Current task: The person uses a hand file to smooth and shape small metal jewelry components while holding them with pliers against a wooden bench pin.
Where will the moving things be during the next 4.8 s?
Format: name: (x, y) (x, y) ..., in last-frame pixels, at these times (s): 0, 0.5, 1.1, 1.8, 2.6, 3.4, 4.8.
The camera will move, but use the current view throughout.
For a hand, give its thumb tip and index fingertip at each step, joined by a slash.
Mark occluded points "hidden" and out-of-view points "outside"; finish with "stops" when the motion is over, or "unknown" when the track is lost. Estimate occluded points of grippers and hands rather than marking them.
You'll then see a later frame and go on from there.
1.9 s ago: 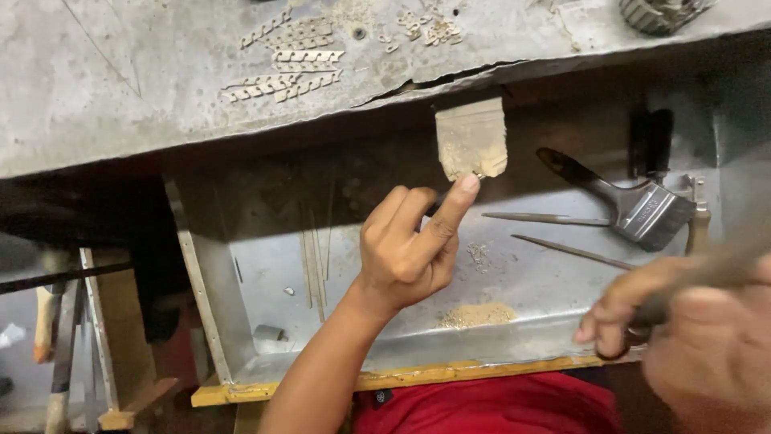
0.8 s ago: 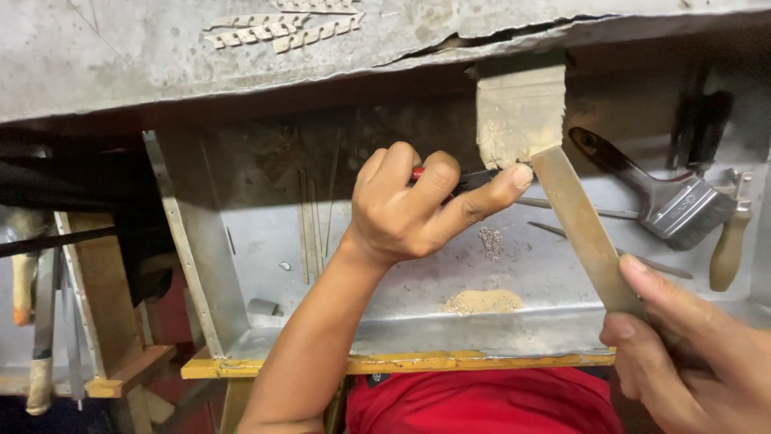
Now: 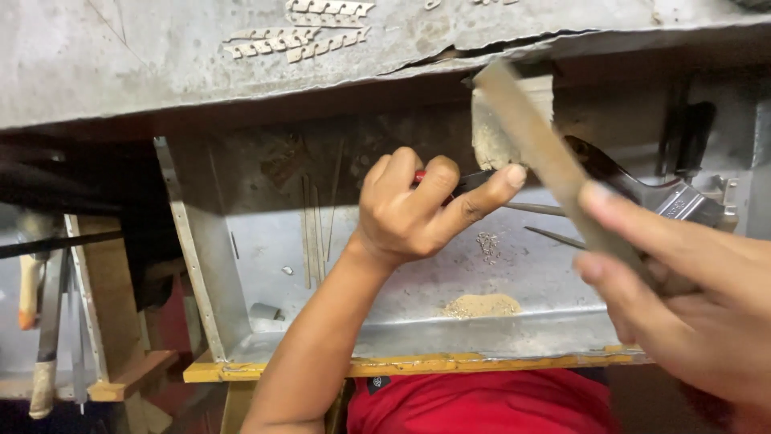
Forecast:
large flat hand file: (560, 169) (567, 239) (534, 166) (572, 171) (568, 247) (530, 187) (484, 158)
right hand: (604, 266)/(609, 186) (601, 319)/(590, 250) (582, 236)/(575, 175) (608, 260)/(598, 196) (612, 309)/(594, 256) (578, 266)/(570, 212) (556, 243)/(546, 186)

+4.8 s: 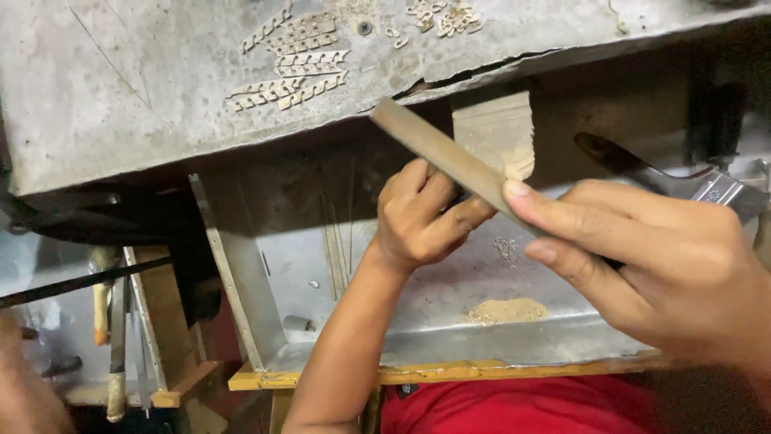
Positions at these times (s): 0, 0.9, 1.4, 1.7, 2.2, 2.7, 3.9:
large flat hand file: (470, 172) (585, 240) (560, 175) (546, 212) (577, 246) (686, 171) (602, 166)
left hand: (474, 191)/(501, 192) (487, 194)/(506, 194) (478, 194)/(502, 191) (478, 196)/(503, 192) (482, 184)/(507, 192) (481, 198)/(503, 185) (467, 207)/(504, 186)
right hand: (549, 250)/(532, 195) (640, 309)/(608, 247) (608, 265)/(597, 207) (596, 285)/(582, 228) (627, 313)/(611, 256) (571, 208)/(585, 164) (626, 242)/(621, 164)

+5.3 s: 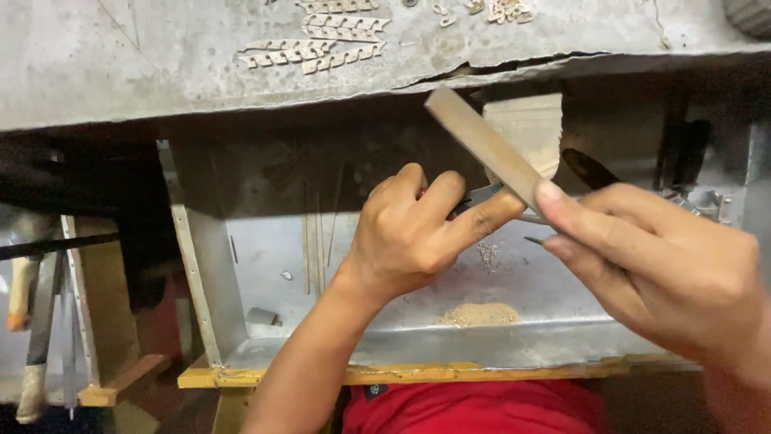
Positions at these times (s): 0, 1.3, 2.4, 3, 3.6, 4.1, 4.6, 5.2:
large flat hand file: (506, 163) (685, 163) (660, 166) (633, 193) (551, 259) (587, 204) (517, 158) (515, 157)
red-handled pliers: (467, 201) (507, 253) (524, 248) (469, 209) (473, 195) stops
small metal jewelry link: hidden (562, 232) (557, 239) (532, 187) (522, 185) (530, 181) hidden hidden
left hand: (487, 189)/(527, 186) (506, 255)/(539, 231) (506, 255)/(537, 233) (486, 218)/(515, 191) (488, 201)/(514, 190) (484, 190)/(519, 188) (491, 188)/(524, 185) (486, 188)/(525, 184)
right hand: (563, 245)/(560, 192) (572, 236)/(566, 224) (561, 239)/(559, 229) (617, 268)/(602, 211) (588, 332)/(564, 277) (621, 293)/(611, 235) (581, 245)/(572, 193) (571, 241)/(565, 194)

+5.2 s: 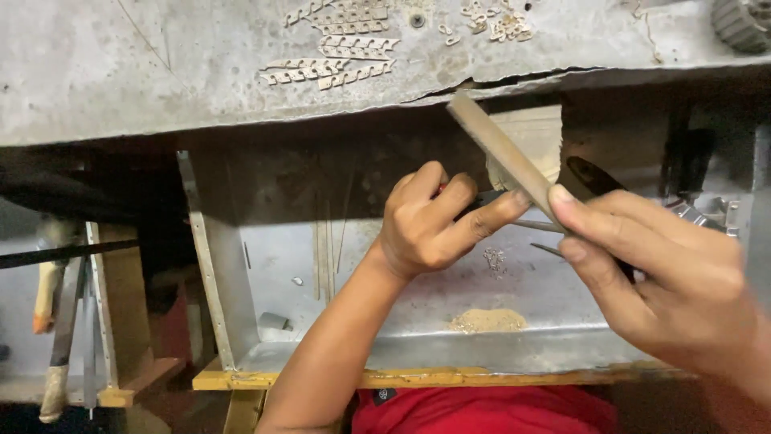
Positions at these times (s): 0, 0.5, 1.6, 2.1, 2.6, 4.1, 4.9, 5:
large flat hand file: (518, 166) (562, 212) (577, 257) (558, 219) (517, 172) (581, 249) (589, 249) (561, 194)
left hand: (490, 196)/(527, 192) (497, 194)/(528, 195) (496, 193)/(525, 196) (491, 198)/(524, 191) (491, 186)/(506, 190) (494, 191)/(529, 187) (497, 187)/(536, 195) (499, 190)/(538, 192)
right hand: (573, 247)/(566, 202) (602, 289)/(593, 244) (609, 322)/(605, 273) (594, 295)/(588, 245) (568, 254)/(564, 203) (619, 319)/(601, 267) (608, 311)/(604, 266) (586, 267)/(589, 234)

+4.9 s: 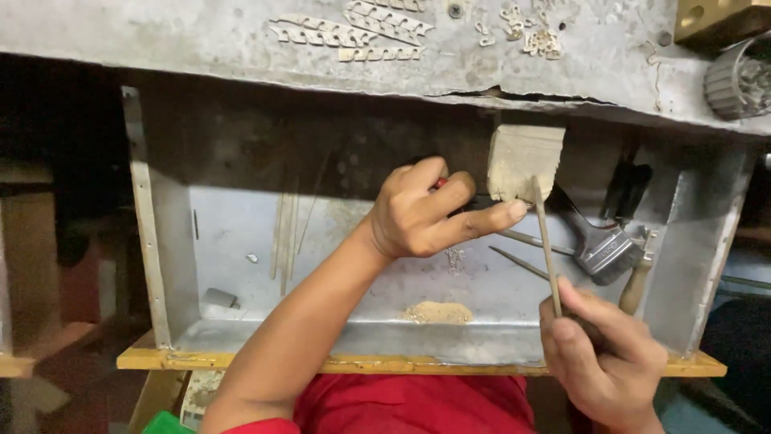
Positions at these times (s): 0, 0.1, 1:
large flat hand file: (551, 263) (537, 210) (573, 233)
left hand: (482, 193)/(521, 209) (485, 197)/(522, 206) (500, 204)/(524, 207)
right hand: (558, 321)/(561, 280) (547, 280)/(555, 250) (579, 312)/(587, 265)

